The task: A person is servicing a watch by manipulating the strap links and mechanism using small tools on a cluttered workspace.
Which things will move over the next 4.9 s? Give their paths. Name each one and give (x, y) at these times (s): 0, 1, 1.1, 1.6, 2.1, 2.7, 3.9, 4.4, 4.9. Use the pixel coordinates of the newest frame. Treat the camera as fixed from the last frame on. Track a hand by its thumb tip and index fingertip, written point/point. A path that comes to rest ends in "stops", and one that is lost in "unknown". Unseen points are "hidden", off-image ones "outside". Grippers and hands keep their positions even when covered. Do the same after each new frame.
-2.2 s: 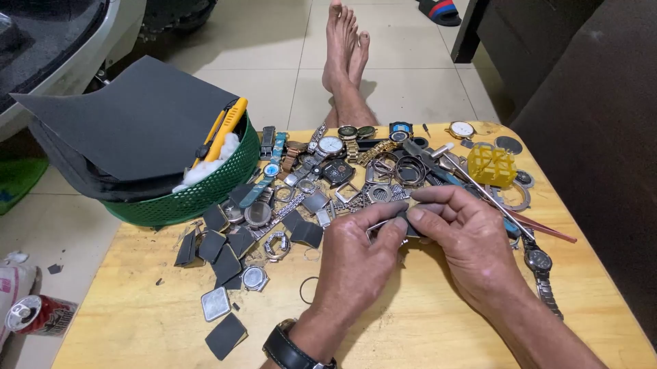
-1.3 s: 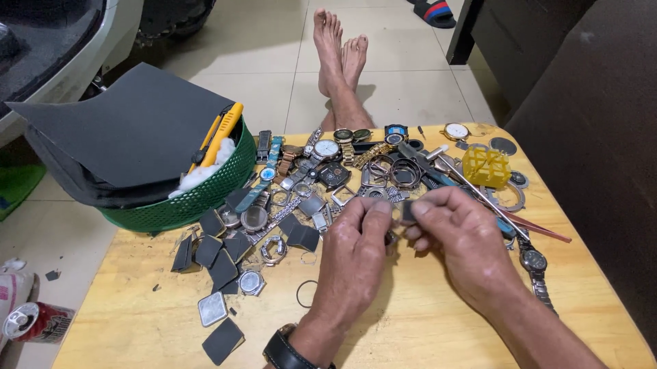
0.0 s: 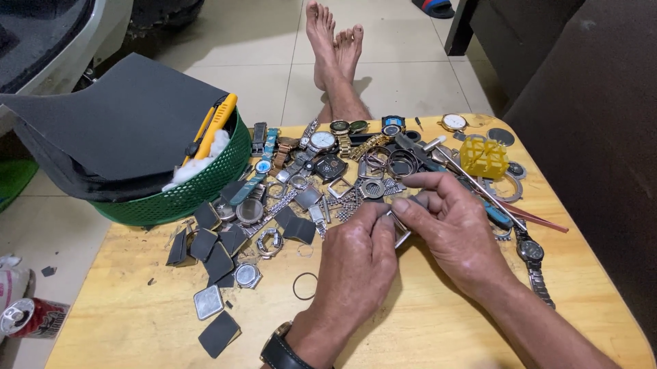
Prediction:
silver rectangular watch case with metal link band: (398, 230) (391, 225) (392, 226) (393, 225) (398, 223) (401, 216) (407, 228) stops
left hand: (388, 222)/(398, 220) (380, 217)/(384, 220) (380, 218)/(385, 221) (380, 216)/(386, 221) (384, 216)/(389, 220) (417, 228)/(404, 218) (396, 227)/(407, 228) (392, 224)/(398, 232) (393, 224)/(397, 232)
right hand: (402, 209)/(405, 181) (395, 212)/(394, 179) (396, 213)/(394, 183) (396, 207)/(395, 182) (403, 204)/(403, 181) (414, 193)/(407, 179) (412, 194)/(410, 181) (407, 205)/(400, 185) (405, 202)/(401, 187)

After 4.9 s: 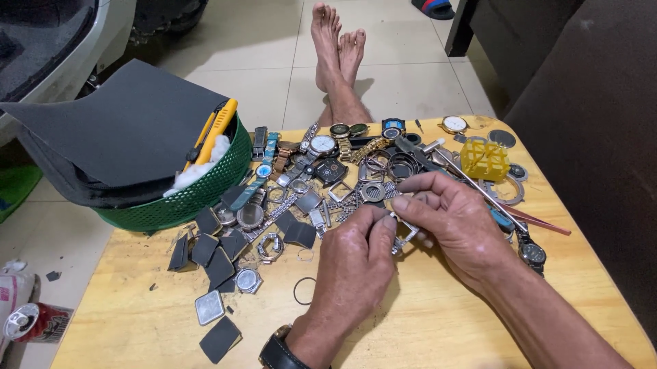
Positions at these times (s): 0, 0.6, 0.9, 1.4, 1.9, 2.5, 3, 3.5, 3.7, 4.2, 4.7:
silver rectangular watch case with metal link band: (403, 231) (408, 232) (394, 221) (402, 227) (402, 231) (398, 232) (398, 226) (387, 221) (384, 216) (386, 218) (400, 226)
left hand: (391, 226)/(396, 234) (393, 225)/(399, 236) (383, 220)/(393, 220) (391, 224)/(395, 232) (393, 223)/(396, 236) (386, 221)/(390, 228) (389, 222)/(392, 225) (376, 217)/(381, 219) (372, 213)/(378, 214) (374, 215)/(378, 211) (389, 223)/(392, 225)

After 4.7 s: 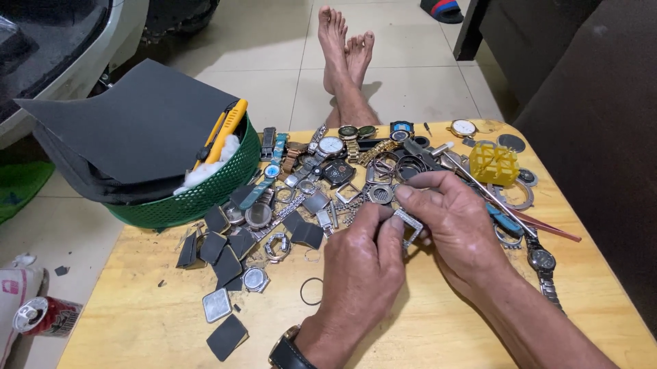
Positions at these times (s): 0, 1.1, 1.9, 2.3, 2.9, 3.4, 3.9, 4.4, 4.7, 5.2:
silver rectangular watch case with metal link band: (409, 228) (398, 220) (405, 221) (398, 229) (409, 237) (395, 210) (397, 212) (399, 220) (410, 226) (418, 216)
left hand: (397, 224)/(401, 227) (388, 215)/(391, 219) (401, 222)/(400, 211) (393, 220)/(401, 207) (405, 233)/(411, 224) (392, 217)/(393, 201) (387, 213)/(388, 199) (393, 213)/(399, 204) (399, 220)/(410, 215) (409, 217)/(381, 187)
right hand: (406, 196)/(406, 180) (405, 202)/(400, 182) (411, 191)/(408, 182) (402, 203)/(402, 181) (402, 203)/(404, 183) (398, 202)/(399, 179) (410, 192)/(410, 175) (404, 200)/(406, 179) (414, 196)/(409, 181) (420, 187)/(414, 177)

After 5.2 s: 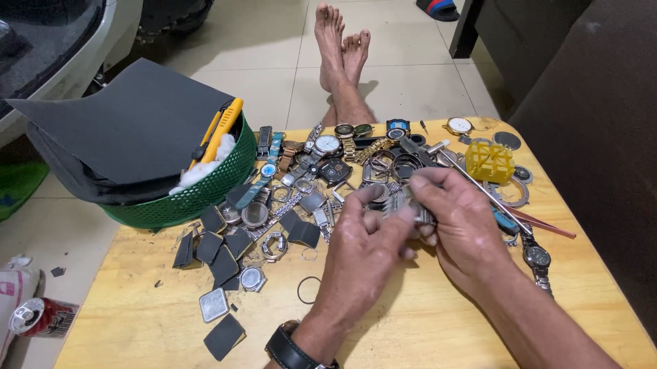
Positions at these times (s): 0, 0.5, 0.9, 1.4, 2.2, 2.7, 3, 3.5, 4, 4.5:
silver rectangular watch case with metal link band: (416, 215) (402, 227) (398, 227) (398, 216) (400, 226) (400, 224) (397, 223) (406, 224) (393, 216) (406, 225)
left hand: (407, 215)/(378, 186) (383, 223)/(362, 186) (382, 217)/(365, 184) (395, 222)/(394, 211) (392, 219)/(399, 214) (390, 221)/(394, 213) (389, 220)/(393, 212) (391, 222)/(397, 215) (381, 217)/(385, 209) (393, 222)/(397, 226)
right hand: (418, 186)/(411, 176) (405, 200)/(399, 183) (397, 211)/(395, 183) (406, 196)/(410, 174) (402, 209)/(401, 181) (404, 200)/(403, 180) (402, 203)/(402, 178) (405, 195)/(405, 185) (408, 203)/(408, 174) (405, 194)/(406, 181)

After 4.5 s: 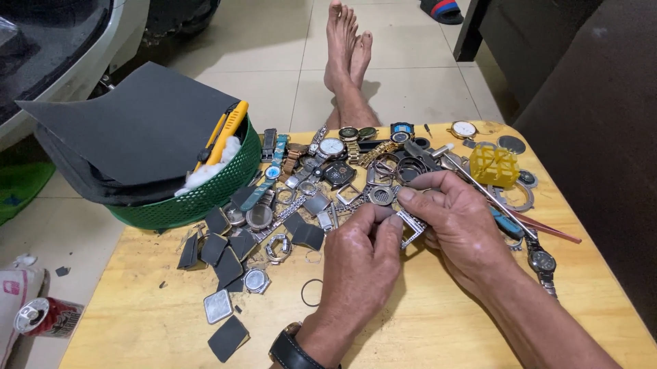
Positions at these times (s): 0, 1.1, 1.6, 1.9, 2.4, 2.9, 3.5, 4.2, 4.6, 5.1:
silver rectangular watch case with metal link band: (410, 228) (398, 218) (399, 218) (403, 226) (401, 217) (402, 225) (405, 222) (396, 220) (392, 209) (404, 218)
left hand: (397, 225)/(401, 228) (387, 216)/(390, 215) (387, 217)/(389, 216) (394, 221)/(398, 223) (389, 217)/(392, 217) (392, 220)/(396, 220) (395, 220)/(396, 215) (387, 215)/(386, 208) (382, 211)/(378, 198) (398, 219)/(393, 208)
right hand: (409, 197)/(410, 184) (409, 207)/(412, 174) (410, 203)/(411, 181) (407, 207)/(405, 179) (412, 204)/(410, 182) (408, 206)/(407, 183) (411, 198)/(413, 183) (404, 205)/(404, 183) (400, 211)/(399, 187) (411, 191)/(412, 183)

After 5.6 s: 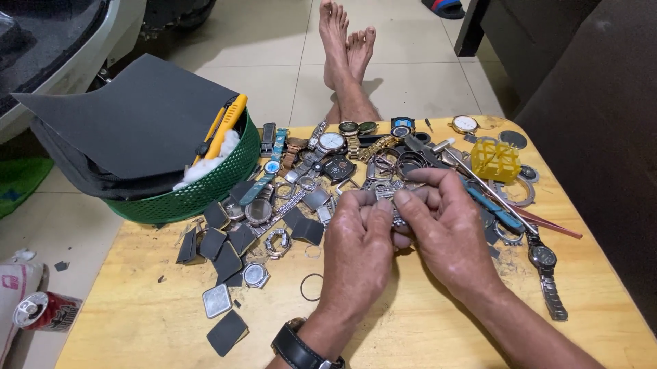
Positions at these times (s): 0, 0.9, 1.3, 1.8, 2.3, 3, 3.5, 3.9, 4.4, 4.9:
silver rectangular watch case with metal link band: (393, 206) (408, 220) (414, 230) (409, 228) (411, 226) (418, 232) (409, 220) (409, 219) (403, 217) (403, 213)
small dark piece of sandpaper: hidden hidden hidden hidden hidden (422, 216) (417, 216) (421, 216) (410, 208) hidden
left hand: (387, 208)/(385, 196) (399, 225)/(405, 210) (388, 220)/(391, 187) (387, 221)/(375, 187) (395, 224)/(382, 189) (406, 236)/(391, 190) (398, 227)/(380, 192) (396, 227)/(378, 190) (392, 227)/(375, 191) (394, 223)/(385, 204)
right hand: (400, 201)/(407, 178) (416, 199)/(413, 176) (410, 210)/(400, 186) (412, 200)/(410, 175) (413, 201)/(411, 176) (412, 195)/(409, 180) (416, 203)/(412, 180) (420, 199)/(414, 179) (419, 203)/(416, 173) (408, 203)/(418, 178)

